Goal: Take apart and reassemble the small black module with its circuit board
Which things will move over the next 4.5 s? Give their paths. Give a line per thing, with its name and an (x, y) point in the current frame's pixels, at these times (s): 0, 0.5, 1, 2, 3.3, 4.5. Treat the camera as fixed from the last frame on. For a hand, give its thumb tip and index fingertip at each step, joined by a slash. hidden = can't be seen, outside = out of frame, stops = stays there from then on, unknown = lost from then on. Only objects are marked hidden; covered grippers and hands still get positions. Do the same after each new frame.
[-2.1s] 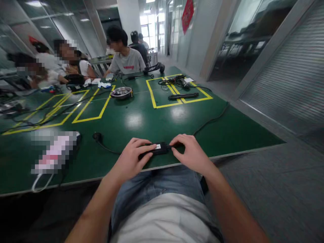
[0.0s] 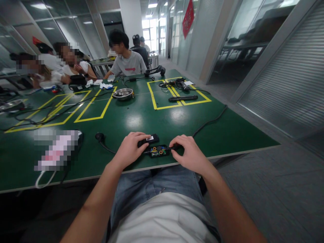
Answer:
black module cover with white label: (150, 139) (160, 147) (161, 150) (153, 142) (153, 142) (154, 138)
left hand: (147, 143)/(151, 138) (155, 154)/(162, 147) (160, 157)/(165, 149) (157, 154)/(160, 151) (149, 154)/(150, 157) (149, 144)/(152, 140)

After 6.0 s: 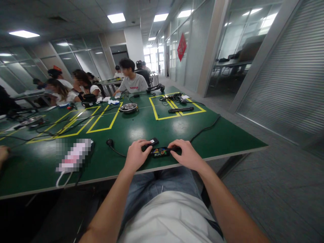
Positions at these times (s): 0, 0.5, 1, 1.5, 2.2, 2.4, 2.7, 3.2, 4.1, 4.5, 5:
black module cover with white label: (151, 143) (161, 149) (153, 144) (154, 145) (155, 144) (154, 144) (154, 142) (162, 150) (154, 144) stops
left hand: (149, 146)/(152, 143) (155, 153)/(161, 150) (148, 147)/(151, 144) (154, 154)/(155, 155) (149, 149)/(154, 144) (149, 147)/(152, 144) (149, 146)/(152, 140) (156, 155)/(162, 151) (154, 153)/(155, 155) stops

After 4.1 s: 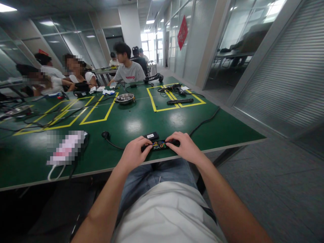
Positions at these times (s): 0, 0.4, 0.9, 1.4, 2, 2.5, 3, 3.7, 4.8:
black module cover with white label: (151, 136) (151, 136) (151, 136) (151, 136) (152, 135) (160, 141) (158, 137) (152, 136) (152, 136)
left hand: (151, 145)/(152, 147) (150, 145)/(152, 146) (149, 145)/(150, 145) (150, 145)/(150, 149) (149, 137)/(152, 134) (154, 144)/(161, 140) (152, 141)/(156, 138) (152, 146)/(152, 146) (148, 138)/(150, 135)

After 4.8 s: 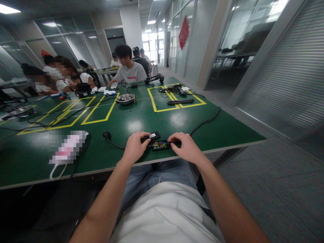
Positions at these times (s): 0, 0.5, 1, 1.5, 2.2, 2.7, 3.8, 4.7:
black module cover with white label: (152, 136) (161, 143) (154, 135) (154, 138) (154, 138) (154, 138) (157, 137) (155, 137)
left hand: (148, 139)/(151, 136) (154, 146)/(160, 144) (149, 140)/(150, 136) (153, 148)/(153, 146) (148, 145)/(149, 148) (149, 144)/(150, 148) (152, 140)/(156, 137) (149, 140)/(150, 141)

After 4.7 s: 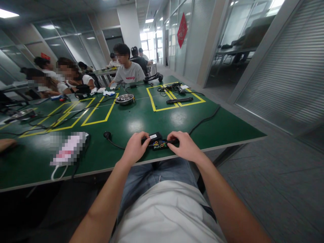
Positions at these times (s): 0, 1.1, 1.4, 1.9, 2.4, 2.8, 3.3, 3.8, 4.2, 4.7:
black module cover with white label: (154, 136) (153, 137) (153, 137) (155, 139) (153, 134) (159, 143) (154, 134) stops
left hand: (148, 139)/(149, 140) (149, 146)/(147, 151) (150, 139)/(153, 136) (151, 141)/(155, 140) (151, 140)/(154, 134) (155, 148)/(161, 144) (150, 139)/(154, 134) (149, 147)/(151, 145) stops

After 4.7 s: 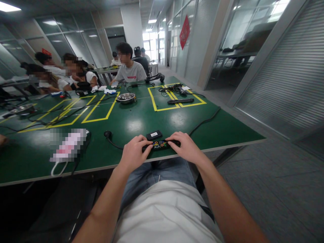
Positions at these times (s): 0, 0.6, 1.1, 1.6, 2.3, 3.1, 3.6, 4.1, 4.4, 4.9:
black module cover with white label: (154, 135) (154, 135) (154, 135) (154, 135) (162, 142) (159, 142) (152, 137) stops
left hand: (151, 145)/(152, 145) (147, 144)/(147, 148) (149, 144)/(149, 147) (150, 140)/(151, 143) (159, 147)/(163, 141) (156, 146)/(161, 141) (150, 142)/(152, 140) (153, 147)/(153, 145) (145, 143)/(149, 141) (145, 143)/(151, 140)
right hand: (168, 142)/(164, 142) (169, 142)/(167, 143) (170, 143)/(167, 144) (169, 143)/(167, 143) (171, 143)/(172, 140) (169, 144)/(170, 141) (165, 145)/(163, 142) (163, 146)/(162, 143) (168, 142)/(164, 141) (169, 142)/(168, 145)

